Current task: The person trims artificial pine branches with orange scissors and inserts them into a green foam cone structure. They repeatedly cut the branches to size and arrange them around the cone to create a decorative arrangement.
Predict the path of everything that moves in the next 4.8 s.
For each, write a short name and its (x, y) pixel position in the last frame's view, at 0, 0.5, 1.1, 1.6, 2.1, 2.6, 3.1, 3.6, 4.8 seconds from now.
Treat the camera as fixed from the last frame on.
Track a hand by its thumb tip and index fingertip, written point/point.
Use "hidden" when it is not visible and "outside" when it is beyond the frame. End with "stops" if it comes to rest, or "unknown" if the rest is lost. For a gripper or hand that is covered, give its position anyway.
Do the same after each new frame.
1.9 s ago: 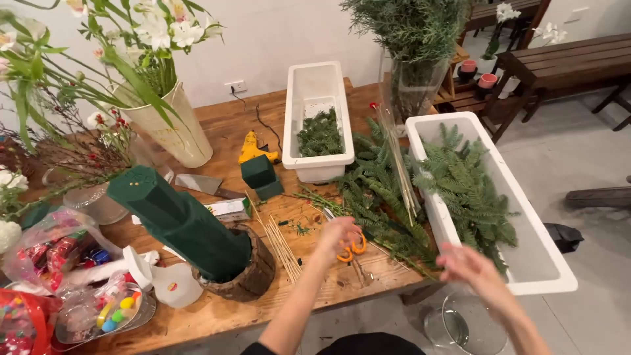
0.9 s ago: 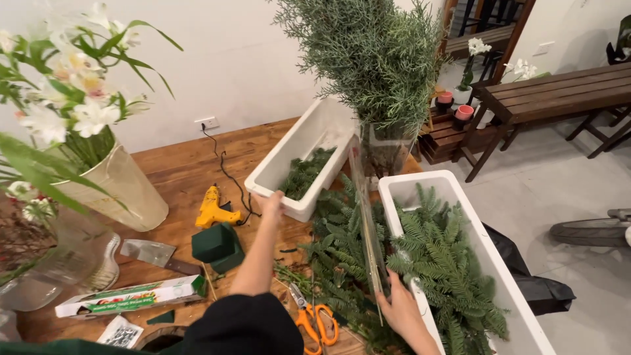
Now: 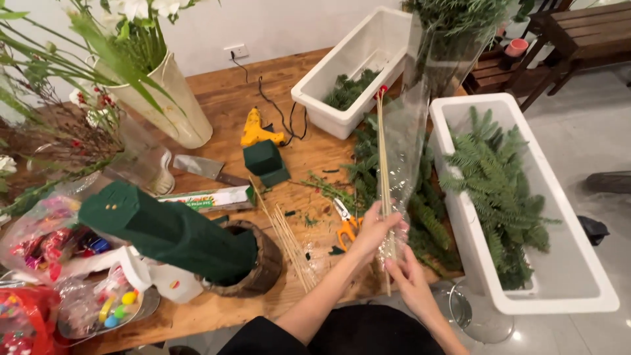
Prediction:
red globe flowers in clear plastic sleeve: (386, 177) (325, 212) (318, 209) (294, 208) (324, 122) (297, 138) (297, 121) (68, 205) (60, 214)
left hand: (401, 215)/(397, 201) (318, 264)/(316, 241) (294, 277)/(286, 255) (279, 298)/(283, 286) (306, 239)/(305, 223) (333, 237)/(309, 212) (310, 236)/(314, 230) (140, 293)/(157, 280) (139, 288)/(138, 280)
right hand: (387, 261)/(388, 237) (364, 253)/(363, 235) (386, 237)/(378, 218) (345, 240)/(342, 228) (303, 233)/(297, 162) (323, 209)/(322, 152) (323, 175)/(321, 122) (337, 194)/(325, 163) (361, 243)/(356, 237)

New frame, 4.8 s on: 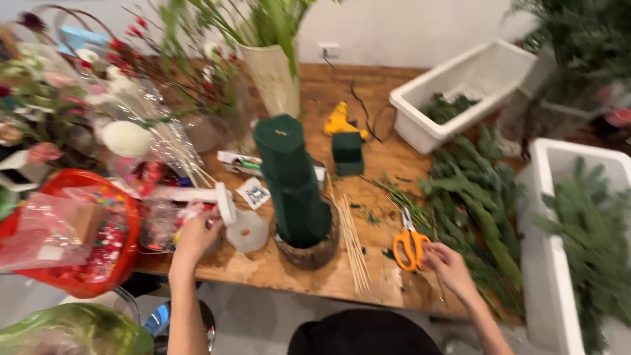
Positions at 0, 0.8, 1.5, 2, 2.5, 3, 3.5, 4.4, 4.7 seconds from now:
orange-handled scissors: (411, 244) (411, 244) (409, 244) (441, 246) (605, 306) (626, 313) (621, 309) (627, 311) (622, 309)
bunch of wooden skewers: (352, 242) (346, 221) (373, 227) stops
green foam tower in bark pot: (293, 187) (294, 190) (307, 191) (319, 198) stops
fir branch with fanned tip: (478, 217) (478, 217) (478, 217) (478, 217) (478, 217) (505, 216) (515, 199) (513, 199) (490, 212)
left hand: (221, 223)/(220, 217) (299, 268)/(266, 224) (318, 263)/(282, 226) (317, 286)/(300, 286) (501, 255)/(496, 253) (523, 241)/(519, 243) (510, 220)/(480, 217) (451, 231)/(443, 257) (436, 238)/(428, 261)
right hand: (427, 253)/(421, 246) (354, 255)/(343, 246) (404, 260)/(414, 239) (439, 258)/(446, 238) (576, 291)/(585, 281) (587, 295)/(587, 284) stops

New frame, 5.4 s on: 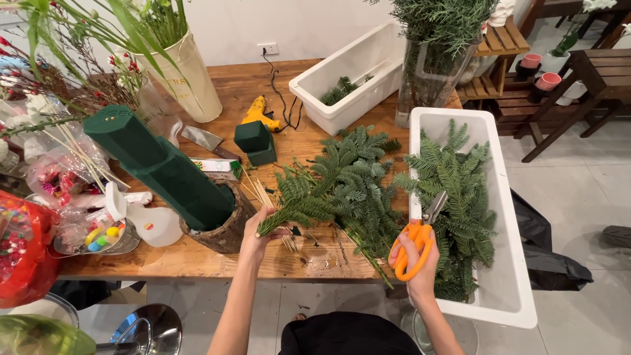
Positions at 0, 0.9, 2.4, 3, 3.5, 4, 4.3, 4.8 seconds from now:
orange-handled scissors: (416, 243) (415, 243) (297, 301) (301, 311) (289, 310) (271, 312) (266, 316) (267, 318)
fir branch with fanned tip: (325, 192) (271, 177) (211, 213) (192, 208) (206, 230) (210, 232) stops
left hand: (267, 204)/(279, 211) (192, 185)/(192, 185) (135, 162)/(117, 175) (105, 162)/(96, 163) (90, 231)/(90, 229) (116, 259)/(108, 254) (113, 267)/(111, 262) (116, 276)/(105, 273)
right hand: (400, 235)/(407, 227) (401, 235)/(408, 224) (280, 293)/(292, 282) (286, 302)/(297, 291) (274, 302)/(284, 293) (257, 305)/(265, 294) (252, 308)/(258, 301) (253, 311)/(260, 302)

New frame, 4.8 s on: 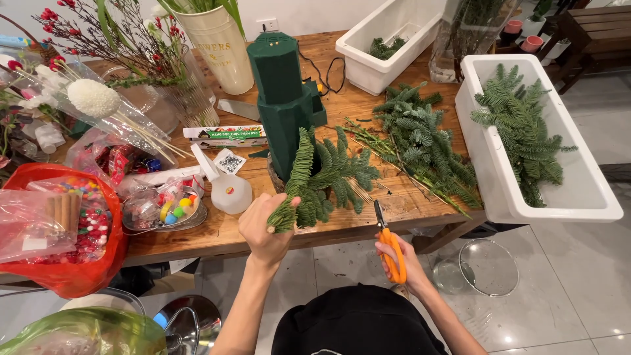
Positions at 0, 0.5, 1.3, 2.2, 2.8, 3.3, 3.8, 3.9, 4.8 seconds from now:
orange-handled scissors: (389, 248) (388, 246) (382, 243) (408, 209) (437, 153) (426, 158) (428, 178) (430, 186) (415, 209)
fir branch with fanned tip: (330, 173) (321, 169) (319, 167) (387, 158) (410, 141) (419, 141) (419, 147) (419, 147) (410, 133)
thick fir stem piece with side shoots: hidden hidden hidden hidden hidden (380, 136) (373, 88) (374, 92) (345, 116)
left hand: (298, 199)/(288, 197) (294, 205)/(282, 201) (285, 198)/(275, 198) (332, 153)/(329, 157) (370, 125)/(370, 131) (380, 120)/(376, 130) (369, 77)/(368, 85) (369, 79)/(363, 82) (394, 132)/(391, 129)
right hand: (376, 242)/(374, 238) (375, 241)/(373, 237) (370, 241)/(370, 235) (401, 202)/(385, 212) (414, 151)/(405, 174) (404, 173)/(401, 173) (408, 195)/(409, 192) (412, 200)/(412, 197) (398, 224)/(397, 217)

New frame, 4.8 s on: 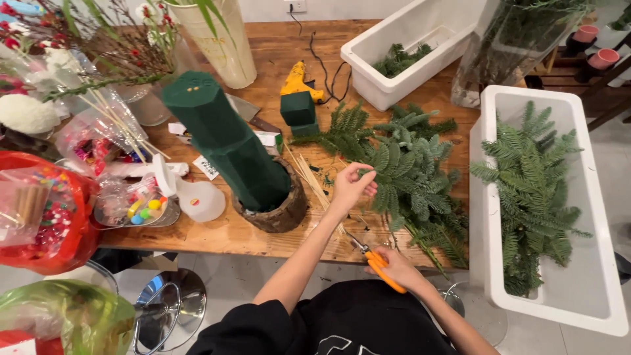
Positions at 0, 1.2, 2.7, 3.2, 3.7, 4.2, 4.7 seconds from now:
orange-handled scissors: (379, 265) (343, 253) stops
fir branch with fanned tip: (394, 176) (303, 217) (305, 212) (307, 220) stops
left hand: (374, 173)/(373, 167) (269, 201)/(272, 198) (286, 204)/(280, 205) stops
right hand: (364, 270)/(369, 258) (369, 211)/(362, 199) (318, 223)/(318, 218) (389, 214)/(380, 212) (370, 253)/(371, 234) (371, 253)/(371, 239) (371, 253)/(370, 242)

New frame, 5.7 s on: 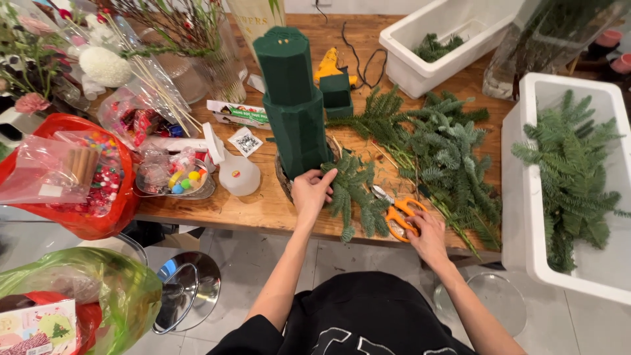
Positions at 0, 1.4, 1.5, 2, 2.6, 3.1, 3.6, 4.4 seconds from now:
fir branch with fanned tip: (353, 192) (352, 157) (350, 158) (349, 158) (350, 156) (349, 158) (349, 163) (349, 165)
left hand: (335, 174)/(330, 176) (303, 173)/(309, 178) stops
right hand: (405, 231)/(405, 221) (358, 163)/(348, 141) (357, 163)/(346, 143) (356, 163)/(343, 145) (360, 160)/(351, 142) (358, 165)/(348, 147) (355, 168)/(344, 150) (355, 171)/(346, 158)

